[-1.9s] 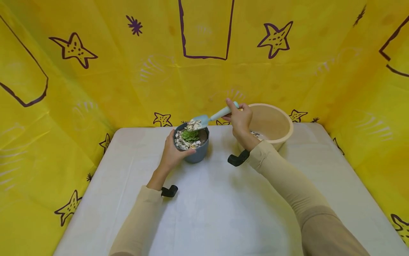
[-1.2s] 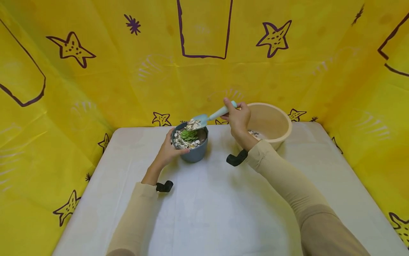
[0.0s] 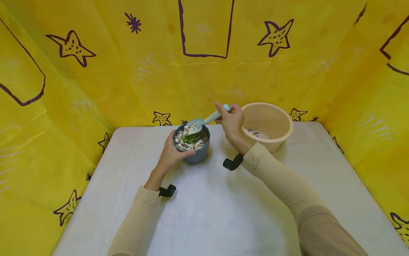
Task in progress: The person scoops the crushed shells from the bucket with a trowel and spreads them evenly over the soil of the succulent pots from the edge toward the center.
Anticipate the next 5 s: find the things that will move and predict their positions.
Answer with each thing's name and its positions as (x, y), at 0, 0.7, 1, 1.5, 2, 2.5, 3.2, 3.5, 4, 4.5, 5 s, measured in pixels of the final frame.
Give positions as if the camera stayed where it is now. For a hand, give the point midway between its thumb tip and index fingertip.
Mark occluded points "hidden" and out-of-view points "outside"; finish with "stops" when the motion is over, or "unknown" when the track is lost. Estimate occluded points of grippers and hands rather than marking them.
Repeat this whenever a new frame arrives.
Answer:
light blue trowel: (204, 122) (208, 120) (206, 121) (206, 121) (209, 120) (207, 123) (212, 120) (211, 119) (213, 117) (221, 114) (231, 106)
right hand: (218, 106) (221, 104) (218, 105) (219, 106) (221, 105) (218, 108) (224, 105) (221, 105) (225, 101) (234, 93) (247, 81)

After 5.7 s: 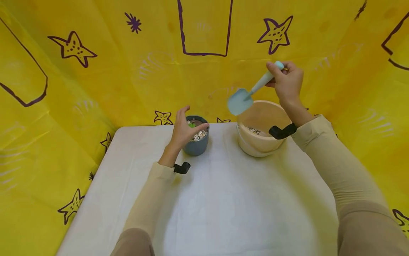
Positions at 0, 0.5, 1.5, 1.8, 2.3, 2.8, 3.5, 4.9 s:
light blue trowel: (251, 93) (263, 93) (266, 106) (267, 109) (268, 114) (269, 117) (268, 125) (262, 123)
left hand: (196, 115) (222, 114) (240, 120) (242, 121) stops
right hand: (268, 64) (277, 65) (277, 83) (278, 87) (278, 93) (270, 104) (264, 113) (278, 100)

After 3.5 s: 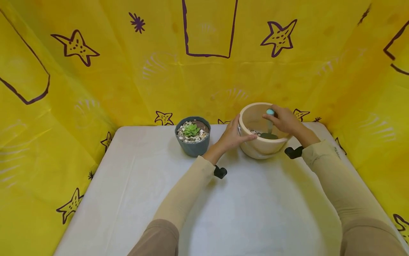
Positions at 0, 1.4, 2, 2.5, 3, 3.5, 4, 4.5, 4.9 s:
light blue trowel: (270, 127) (264, 125) (264, 124) (264, 120) (261, 124) (263, 127) (262, 127) (262, 126) (265, 123)
right hand: (266, 116) (280, 102) (278, 102) (272, 102) (262, 109) (271, 106) (275, 106) (276, 105) (284, 102)

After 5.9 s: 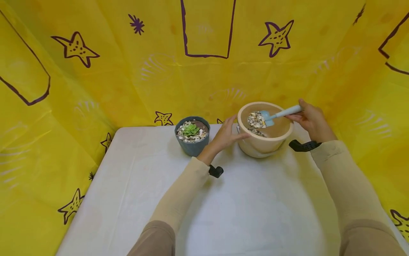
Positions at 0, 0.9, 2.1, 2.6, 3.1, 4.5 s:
light blue trowel: (273, 117) (276, 114) (271, 107) (261, 107) (245, 106) (217, 112)
right hand: (296, 100) (303, 97) (299, 91) (288, 91) (271, 89) (238, 94)

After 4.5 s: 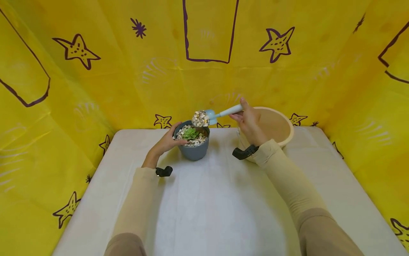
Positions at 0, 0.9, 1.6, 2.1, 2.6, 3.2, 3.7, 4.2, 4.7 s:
light blue trowel: (217, 116) (213, 122) (211, 125) (209, 127) (209, 127) (207, 127) (204, 129) stops
blue-gray succulent pot: (192, 141) (191, 145) (191, 147) (191, 148) stops
left hand: (180, 131) (176, 142) (178, 143) (177, 144) stops
right hand: (239, 98) (233, 105) (229, 108) (226, 109) (225, 109) (222, 109) (217, 111) stops

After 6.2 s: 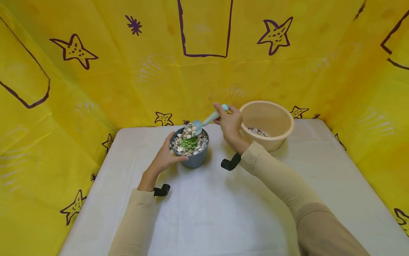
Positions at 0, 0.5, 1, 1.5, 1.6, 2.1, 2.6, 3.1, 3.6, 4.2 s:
light blue trowel: (203, 124) (205, 123) (208, 121) (209, 120) (211, 119) (210, 118) (203, 119) (208, 117) (211, 116) (226, 110)
right hand: (215, 105) (216, 104) (218, 103) (220, 101) (221, 101) (218, 101) (209, 102) (215, 101) (218, 102) (239, 92)

